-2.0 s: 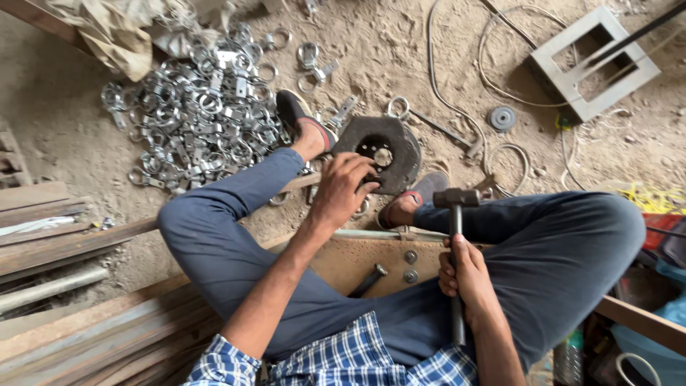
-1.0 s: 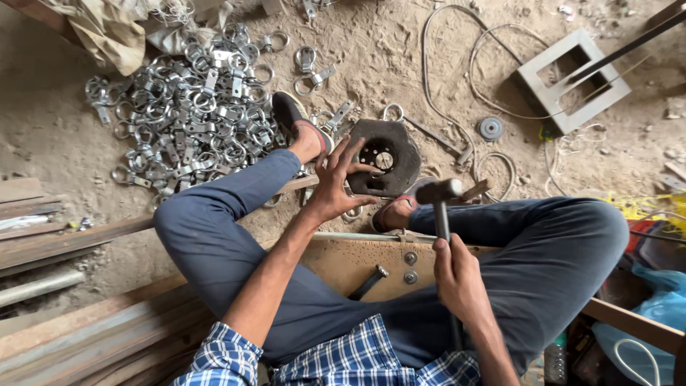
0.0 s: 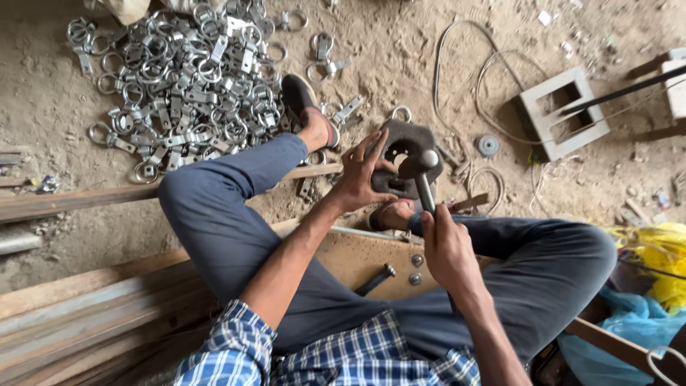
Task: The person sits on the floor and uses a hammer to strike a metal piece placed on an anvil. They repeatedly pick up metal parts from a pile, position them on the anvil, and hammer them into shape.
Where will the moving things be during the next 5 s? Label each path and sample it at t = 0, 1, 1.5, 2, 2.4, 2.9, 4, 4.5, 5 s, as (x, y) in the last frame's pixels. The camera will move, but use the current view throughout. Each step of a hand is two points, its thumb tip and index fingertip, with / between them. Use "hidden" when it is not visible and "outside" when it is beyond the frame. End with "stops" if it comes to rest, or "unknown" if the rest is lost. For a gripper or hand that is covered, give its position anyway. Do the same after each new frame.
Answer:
steel-handled hammer: (429, 206) (423, 213) (446, 198) (458, 190) (465, 243) (469, 248) (471, 246) (474, 242) (475, 239)
dark steel punch: (375, 281) (375, 281) (375, 281) (375, 281) (375, 281) (375, 281) (375, 281) (375, 281) (379, 266)
small metal workpiece: (398, 184) (398, 184) (398, 184) (398, 184) (398, 184) (408, 157) (414, 173) stops
left hand: (399, 203)/(383, 132) (397, 206)/(381, 134) (395, 206)/(379, 136) (394, 206)/(378, 135) (401, 201)/(378, 136) (401, 155)/(400, 149) (405, 183)/(415, 160) (413, 192)/(419, 157) (379, 279)/(373, 261)
right hand: (426, 213)/(432, 218) (423, 220)/(430, 222) (441, 212)/(436, 217) (441, 208)/(446, 204) (462, 246)/(453, 261) (468, 251)/(455, 262) (471, 244)/(455, 257) (474, 240)/(457, 253) (476, 238)/(458, 251)

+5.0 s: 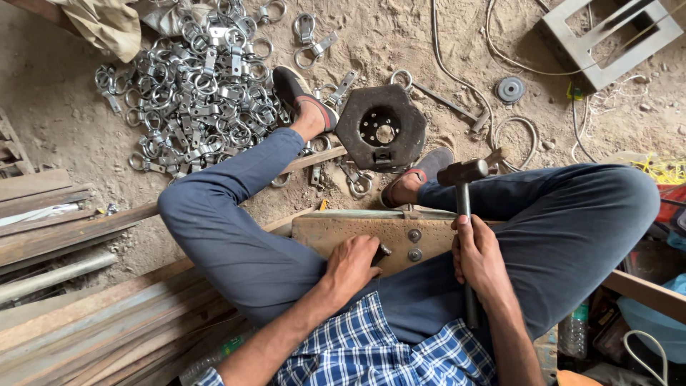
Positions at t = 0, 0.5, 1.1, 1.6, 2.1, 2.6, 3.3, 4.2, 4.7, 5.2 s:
steel-handled hammer: (464, 217) (466, 219) (467, 220) (463, 221) (453, 219) (423, 201) (427, 203) (426, 213) (443, 226) (418, 212)
dark steel punch: (376, 256) (349, 151) (379, 152) (388, 155) (388, 165) (390, 169) stops
left hand: (380, 269)/(371, 251) (372, 162)/(374, 143) (387, 161)/(390, 149) (394, 162)/(395, 144) (394, 174)/(402, 149) (395, 178)/(402, 154) (400, 185)/(401, 154) (397, 183)/(398, 153) stops
right hand: (462, 215)/(450, 231) (464, 217)/(451, 233) (464, 218)/(452, 234) (460, 218)/(451, 235) (450, 225)/(451, 237) (427, 220)/(436, 215) (432, 216)/(443, 210) (424, 234)/(433, 235) (429, 241)/(443, 226) (412, 230)/(424, 229)

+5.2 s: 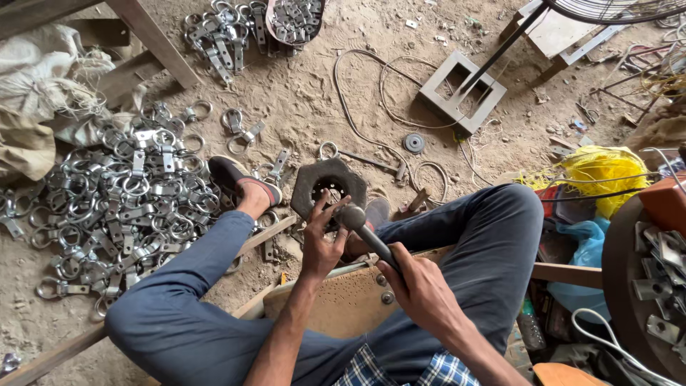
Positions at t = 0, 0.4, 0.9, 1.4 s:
steel-handled hammer: (379, 247) (400, 248) (393, 232) (399, 234)
right hand: (380, 265)/(389, 260) (390, 255)/(398, 246) (398, 248)/(404, 241) (403, 253)/(411, 247)

